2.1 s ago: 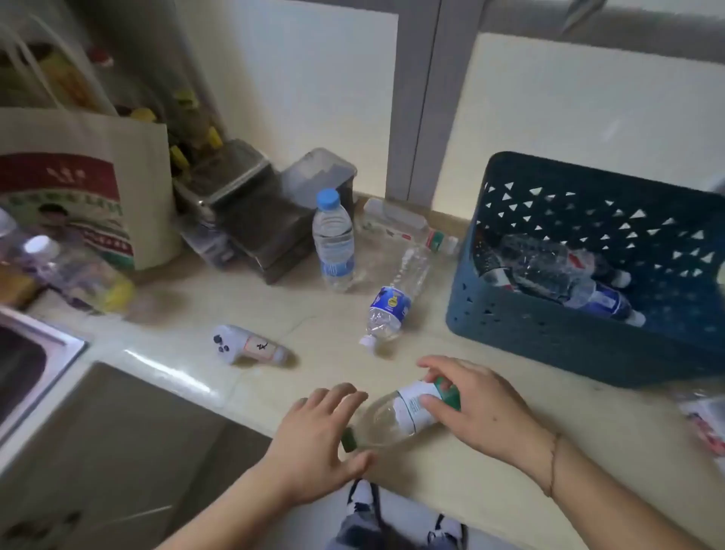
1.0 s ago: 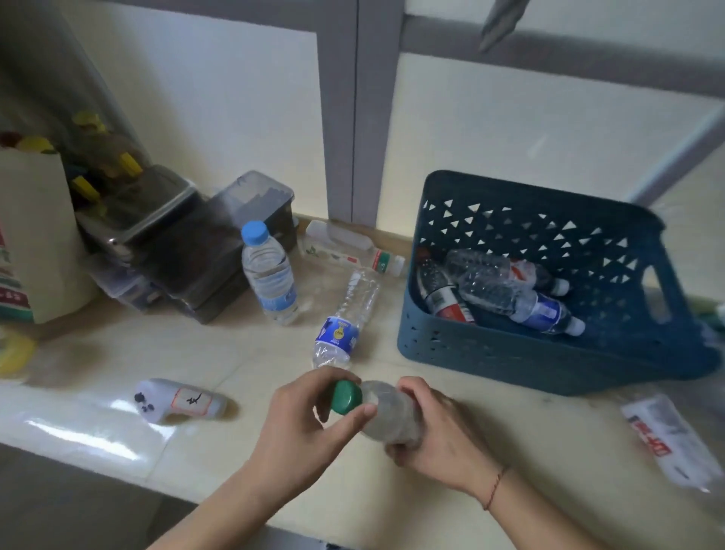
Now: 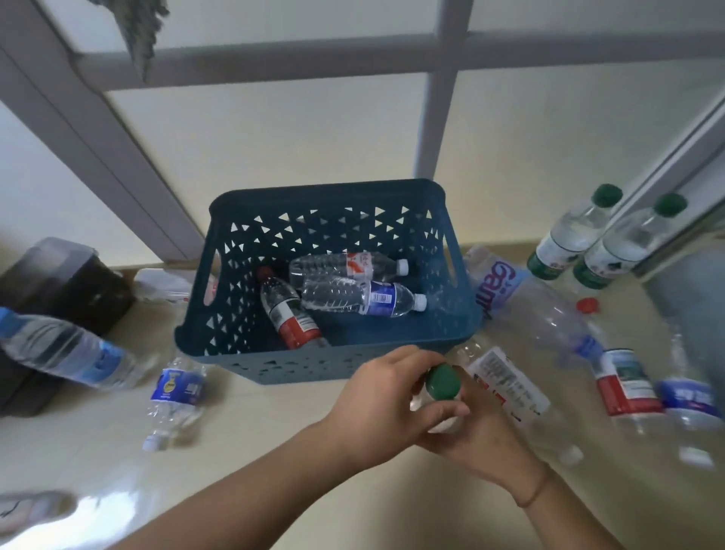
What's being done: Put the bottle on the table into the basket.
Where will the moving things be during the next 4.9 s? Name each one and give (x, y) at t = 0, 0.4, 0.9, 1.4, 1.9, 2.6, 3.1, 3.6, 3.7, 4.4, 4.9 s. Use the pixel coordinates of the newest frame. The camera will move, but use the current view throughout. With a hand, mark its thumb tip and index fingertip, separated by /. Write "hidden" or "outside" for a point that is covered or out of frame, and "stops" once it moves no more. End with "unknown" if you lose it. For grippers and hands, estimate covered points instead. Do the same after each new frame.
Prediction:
green-capped water bottle: (439, 397) (439, 416) stops
red-capped bottle with red label: (291, 315) (291, 315) (299, 325) (279, 318) (272, 297) (241, 309) (230, 281) stops
white-capped bottle with blue label: (362, 297) (362, 297) (362, 297) (362, 297) (362, 297) (362, 297) (362, 297) (363, 299) (362, 297) (303, 251) (248, 226)
left hand: (468, 405)/(451, 366) (461, 401)/(453, 351) (298, 297)/(289, 291) (287, 297)/(267, 265) (301, 259)/(276, 231) (250, 335)/(271, 306) (341, 271)/(347, 247) (345, 320)/(364, 251) (349, 314)/(366, 252) (310, 269)/(309, 242) (247, 248)/(245, 185)
right hand: (407, 431)/(418, 381) (506, 367)/(450, 328) (303, 324)/(319, 326) (256, 349)/(272, 353) (278, 351)/(271, 317) (265, 354)/(256, 344) (364, 285)/(364, 270) (386, 314)/(380, 285) (383, 310)/(377, 285) (289, 243)/(287, 219) (239, 222)/(232, 202)

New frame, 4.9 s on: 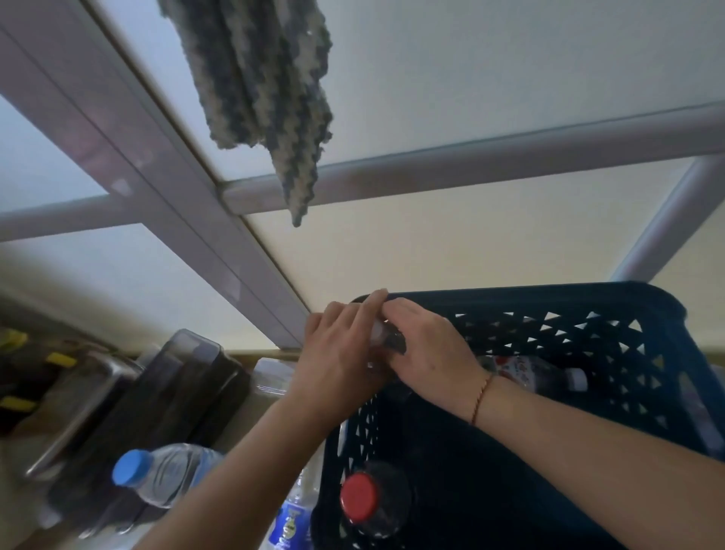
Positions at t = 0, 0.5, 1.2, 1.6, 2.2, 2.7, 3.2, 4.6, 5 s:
white-capped bottle with blue label: (385, 346) (395, 359) (389, 355) stops
white-capped bottle with white and orange label: (519, 375) (519, 375) (516, 378) (521, 382) (538, 357) (557, 388) (558, 496) (454, 503) (455, 515)
left hand: (382, 369)/(383, 294) (390, 380)/(390, 312) (502, 420)/(521, 360) (496, 416)/(500, 358) (554, 387)/(520, 335) (570, 432)/(544, 338) (573, 473)/(560, 426) (440, 412)/(432, 452) (473, 442)/(421, 492)
right hand: (376, 343)/(368, 317) (441, 376)/(428, 324) (569, 392)/(552, 367) (574, 394)/(557, 375) (539, 357)/(532, 313) (523, 405)/(514, 358) (561, 524)/(531, 443) (499, 473)/(454, 476) unknown

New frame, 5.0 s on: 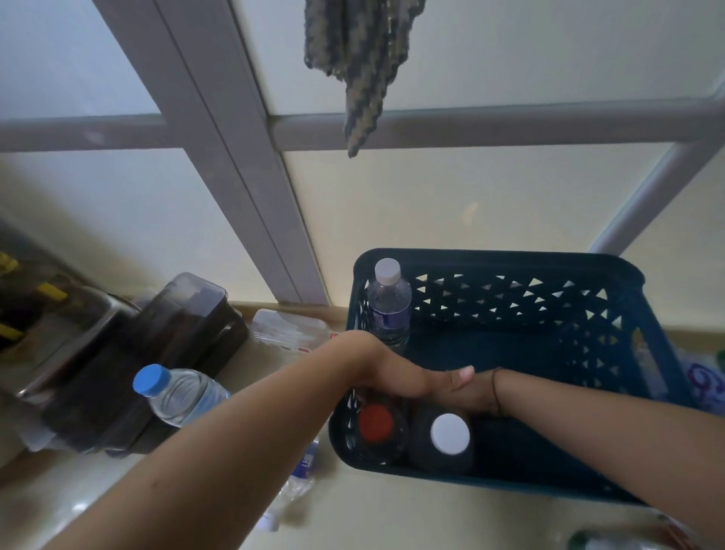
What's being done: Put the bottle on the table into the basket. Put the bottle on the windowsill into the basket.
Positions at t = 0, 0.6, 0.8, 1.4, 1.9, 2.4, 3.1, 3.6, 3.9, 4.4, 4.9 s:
green-capped water bottle: (612, 542) (612, 542) (612, 542) outside (488, 283) (385, 345) hidden hidden hidden hidden (387, 360)
left hand: (471, 369)/(415, 421) (626, 407)/(593, 372) outside outside (561, 339)/(539, 211) (386, 359)/(386, 297) outside outside outside outside outside

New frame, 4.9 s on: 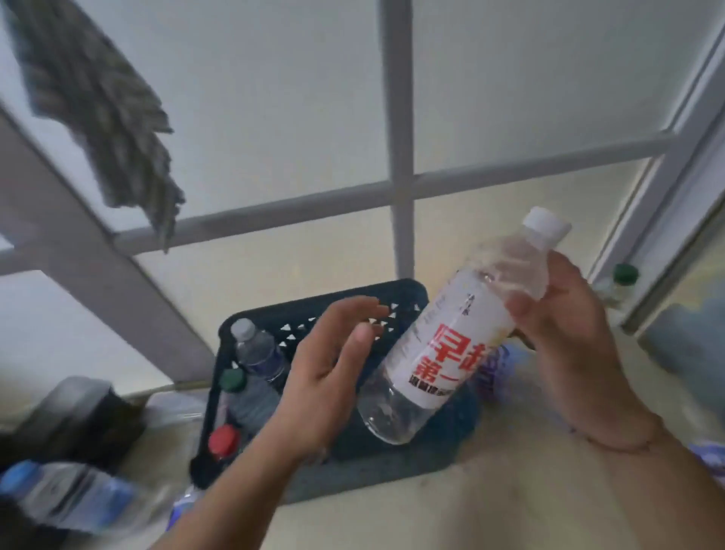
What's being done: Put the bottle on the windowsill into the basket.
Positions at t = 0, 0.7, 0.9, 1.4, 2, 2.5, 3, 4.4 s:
white-label bottle with red characters: (455, 335) (337, 429) (342, 427) (346, 432) stops
clear bottle with blue and yellow label: (183, 508) (183, 508) (183, 508) (161, 511) outside (286, 312) (299, 349) (298, 346)
large Ganten bottle with handle: (510, 380) (510, 380) (510, 380) (510, 380) (510, 380) (510, 380) (510, 380) (645, 334)
left hand: (376, 324)/(381, 308) (162, 412)/(170, 401) (177, 466)/(172, 448) (171, 545)/(133, 524) outside (297, 309)/(282, 264) (296, 341)/(285, 302) (652, 367)/(598, 292)
right hand: (498, 299)/(492, 255) (331, 466)/(318, 416) (348, 459)/(309, 404) (216, 430)/(173, 395) outside (274, 329)/(276, 289) (306, 365)/(302, 325) (658, 346)/(702, 289)

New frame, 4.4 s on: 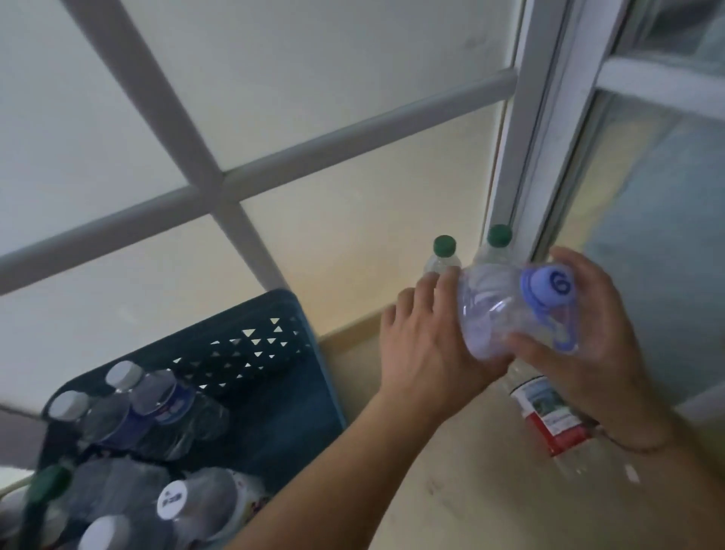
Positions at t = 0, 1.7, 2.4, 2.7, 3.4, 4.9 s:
large Ganten bottle with handle: (510, 308) (282, 385) stops
red-capped bottle with red picture label: (548, 414) (511, 361) hidden hidden (140, 442) hidden
green-capped water bottle: (442, 261) (442, 261) (442, 261) (442, 261) (442, 261) (441, 278)
left hand: (516, 349)/(457, 271) (508, 381)/(493, 346) unknown
right hand: (504, 338)/(545, 256) (492, 368)/(509, 337) unknown

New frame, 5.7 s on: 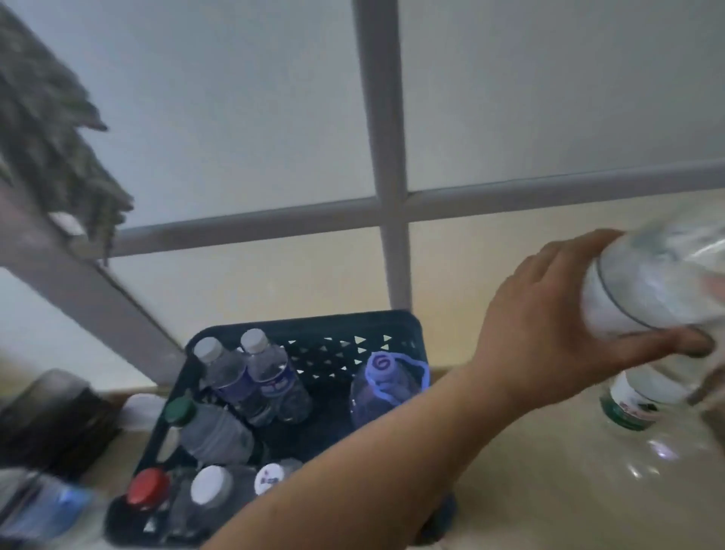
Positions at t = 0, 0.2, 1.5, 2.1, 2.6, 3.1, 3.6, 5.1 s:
green-capped water bottle: (657, 284) (484, 270) hidden hidden (250, 443) (250, 443) (250, 443) hidden
green-capped water bottle: (648, 391) (648, 391) (648, 391) (639, 382) outside (382, 306) (311, 402) hidden
left hand: (699, 330)/(619, 234) (471, 350)/(424, 232) (353, 398)/(354, 372) (648, 430)/(588, 369) outside/(693, 319) (378, 347)/(351, 264) (290, 436)/(279, 396) outside

